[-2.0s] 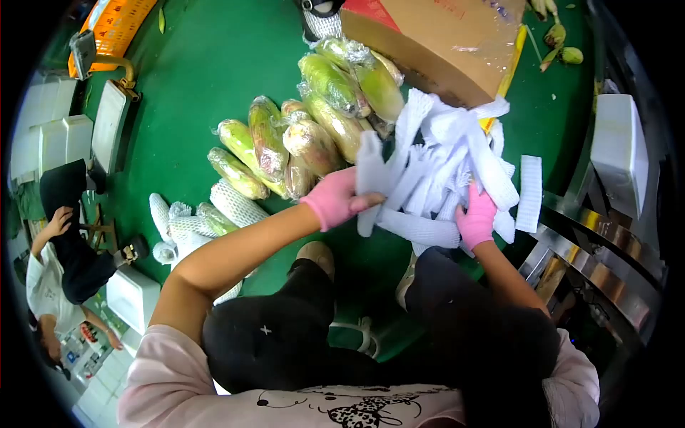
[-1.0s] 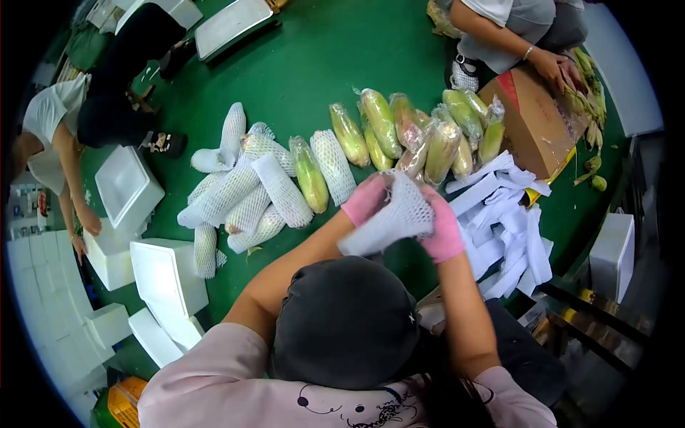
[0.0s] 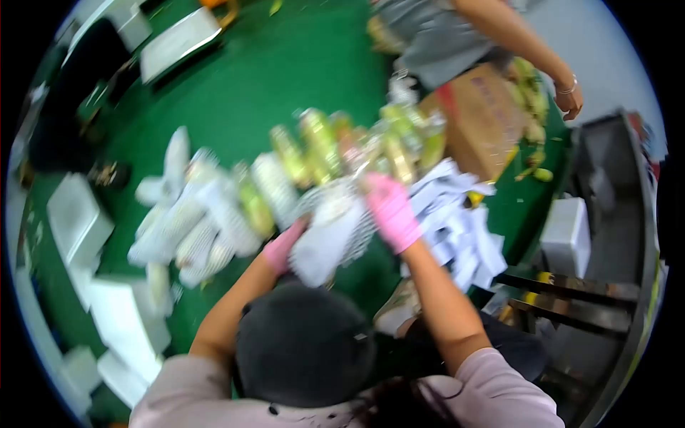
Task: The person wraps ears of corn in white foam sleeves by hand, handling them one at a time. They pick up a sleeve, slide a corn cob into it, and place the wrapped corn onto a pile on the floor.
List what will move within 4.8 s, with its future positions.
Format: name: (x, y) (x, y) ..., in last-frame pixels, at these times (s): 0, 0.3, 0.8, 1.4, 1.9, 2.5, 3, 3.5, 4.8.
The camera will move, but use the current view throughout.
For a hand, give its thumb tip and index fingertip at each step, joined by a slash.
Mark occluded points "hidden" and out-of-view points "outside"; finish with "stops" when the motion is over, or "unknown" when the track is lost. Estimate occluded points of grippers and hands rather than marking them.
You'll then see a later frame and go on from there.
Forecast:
white foam net sleeve: (326, 235) (343, 241) (348, 242) (347, 247) (330, 268) (189, 206) (203, 204) stops
plastic-wrapped ear of corn: (340, 203) (341, 241) (341, 256) (337, 259) (328, 270) (192, 215) (205, 211) stops
white foam net sleeve: hidden hidden hidden hidden hidden hidden (316, 246) (268, 251) (294, 255)
plastic-wrapped green ear of corn: (253, 201) (253, 201) (253, 201) (253, 201) (253, 201) (253, 201) (253, 201) (253, 201) (289, 256)
left hand: (309, 219)/(326, 223) (327, 243)/(339, 229) (312, 252)/(307, 235) (310, 265)/(324, 252) (275, 251)/(291, 239) (202, 246)/(172, 243) (293, 194)/(292, 185) (245, 197)/(260, 200) (280, 240)/(291, 230)
right hand: (365, 194)/(360, 186) (352, 188)/(352, 187) (385, 212)/(371, 212) (350, 213)/(332, 212) (308, 241)/(303, 239) (414, 197)/(430, 187) (300, 206)/(295, 202) (288, 254)/(288, 262) (343, 227)/(325, 229)

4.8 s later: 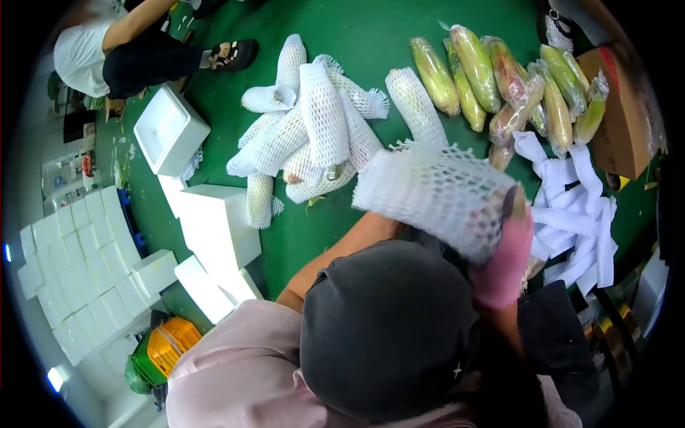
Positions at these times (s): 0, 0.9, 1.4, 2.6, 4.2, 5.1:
white foam net sleeve: (433, 198) (390, 122) stops
plastic-wrapped green ear of corn: (428, 198) (391, 122) (391, 122) (391, 122) hidden hidden
white foam net sleeve: hidden (474, 202) (465, 211) (512, 117) (399, 94) (364, 50)
plastic-wrapped green ear of corn: hidden (554, 99) (554, 99) (571, 97) (400, 104) (364, 59)
white foam net sleeve: hidden hidden hidden hidden (516, 152) (502, 194)
left hand: (416, 172)/(430, 162) (481, 184)/(491, 152) (465, 143)/(480, 138) (470, 92)/(467, 68) (390, 124)/(392, 114) (486, 139)/(485, 138)
right hand: (514, 188)/(486, 180) (503, 146)/(496, 134) (469, 151)/(472, 143) (547, 115)/(566, 95) (512, 169)/(516, 151) (511, 129)/(509, 127)

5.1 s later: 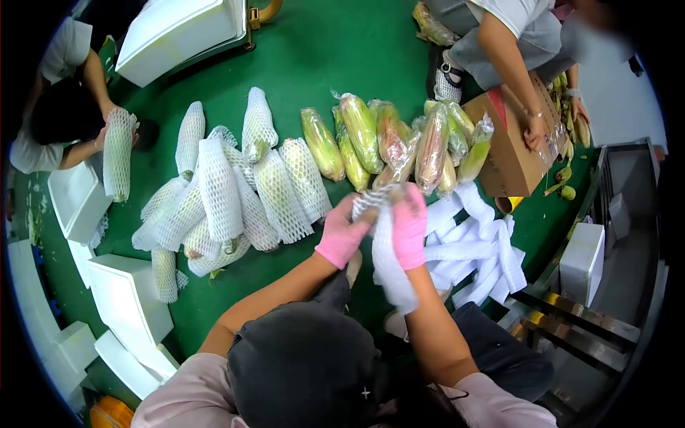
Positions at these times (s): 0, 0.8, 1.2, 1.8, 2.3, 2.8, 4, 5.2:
white foam net sleeve: (387, 248) (314, 224) (363, 216) (355, 244) (298, 228) (258, 198) stops
plastic-wrapped green ear of corn: (361, 133) (348, 177) (356, 252) (348, 268) (298, 238) (255, 203) (255, 203) hidden
white foam net sleeve: hidden hidden hidden (401, 278) (401, 278) (380, 275) (342, 203) (331, 221)
plastic-wrapped red-green ear of corn: (391, 133) (391, 133) (391, 133) (391, 133) (391, 133) (391, 133) (391, 133) (336, 219)
left hand: (366, 204)/(367, 201) (343, 201)/(351, 187) (355, 262)/(367, 232) (332, 268)/(339, 251) (287, 253)/(317, 243) (282, 264)/(277, 253) (305, 160)/(321, 157) (328, 207)/(342, 207)
right hand: (390, 192)/(388, 190) (362, 205)/(364, 185) (399, 190)/(386, 186) (402, 256)/(389, 252) (348, 275)/(341, 272) (378, 255)/(377, 242) (367, 198)/(351, 194) (379, 209)/(372, 203)

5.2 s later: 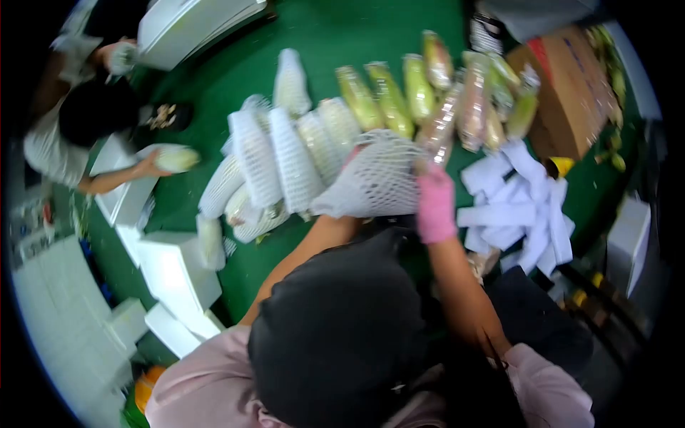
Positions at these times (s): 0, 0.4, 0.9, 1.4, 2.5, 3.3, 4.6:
white foam net sleeve: (372, 180) (324, 112) (327, 79) stops
plastic-wrapped red-green ear of corn: (375, 177) (322, 103) (328, 68) (328, 68) hidden hidden hidden
white foam net sleeve: hidden (488, 174) (419, 189) (460, 157) (463, 144) (428, 152) (382, 152)
plastic-wrapped reddish ear of corn: (473, 102) (473, 102) (473, 102) (473, 102) (408, 205) (401, 203) (377, 193)
left hand: (368, 165)/(384, 165) (299, 66)/(311, 61) (427, 149)/(429, 96) (407, 117)/(415, 116) (414, 142)/(440, 160) (386, 164)/(392, 175) (357, 170)/(361, 162)
right hand: (419, 165)/(412, 159) (473, 197)/(475, 172) (428, 138)/(420, 125) (469, 126)/(447, 123) (453, 132)/(448, 118) (435, 166)/(418, 161) (396, 187)/(396, 161)

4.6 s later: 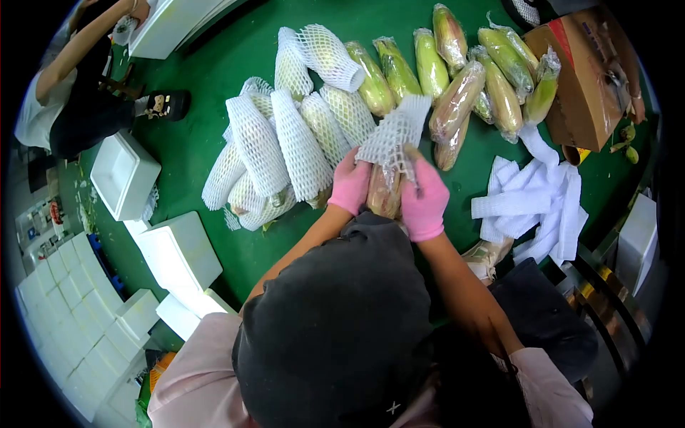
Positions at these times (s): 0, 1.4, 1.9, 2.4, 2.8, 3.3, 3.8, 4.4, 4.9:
white foam net sleeve: (394, 139) (405, 156) (401, 158) (156, 111) (226, 98) (206, 110) stops
plastic-wrapped reddish ear of corn: (387, 180) (394, 175) (397, 174) (158, 115) hidden hidden hidden hidden hidden
white foam net sleeve: (511, 203) (511, 203) (511, 203) (508, 204) (507, 205) (423, 206) (438, 163) (423, 136) (432, 155)
plastic-wrapped brownish ear of corn: (457, 102) (457, 102) (457, 102) (457, 102) (457, 102) (457, 102) (457, 102) (415, 169) (414, 189)
left hand: (366, 155)/(370, 146) (376, 175)/(382, 166) (362, 199)/(372, 181) (206, 114)/(199, 113) (228, 109)/(218, 105) (436, 158)/(429, 92) (414, 99)/(421, 101) (417, 119)/(428, 122) (410, 155)/(429, 160)
right hand: (408, 176)/(409, 148) (382, 208)/(380, 193) (396, 172)/(409, 148) (484, 181)/(479, 164) (501, 210)/(495, 200) (436, 132)/(418, 115) (458, 140)/(438, 136) (447, 108)/(446, 107) (464, 118)/(464, 128)

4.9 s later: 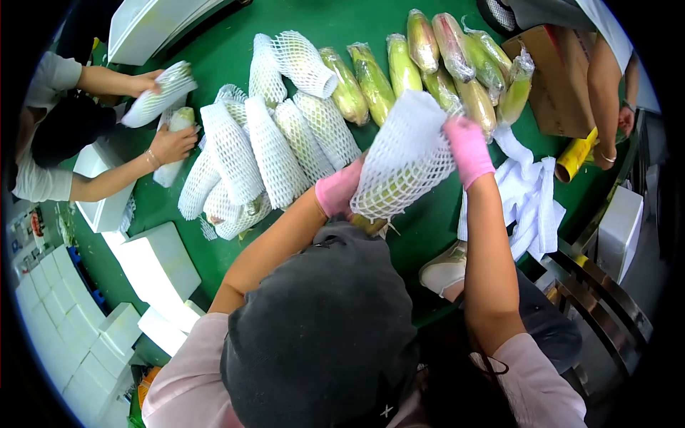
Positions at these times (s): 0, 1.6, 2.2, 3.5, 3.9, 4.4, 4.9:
white foam net sleeve: (405, 158) (398, 172) (383, 183) (374, 150) (220, 135) (266, 125) (266, 125)
plastic-wrapped brownish ear of corn: (387, 193) (381, 200) (369, 198) (370, 160) (222, 149) (268, 132) (268, 132)
white foam net sleeve: hidden hidden hidden hidden (482, 175) (391, 186) (425, 202)
left hand: (383, 160)/(402, 163) (365, 178)/(365, 160) (332, 155)/(339, 151) (365, 188)/(343, 148) (213, 149)/(214, 138) (410, 138)/(405, 86) (407, 165)/(396, 151)
right hand: (436, 122)/(437, 131) (410, 177)/(412, 158) (399, 185)/(404, 166) (429, 184)/(440, 174) (473, 191)/(478, 175) (407, 141)/(398, 120) (414, 165)/(413, 161)

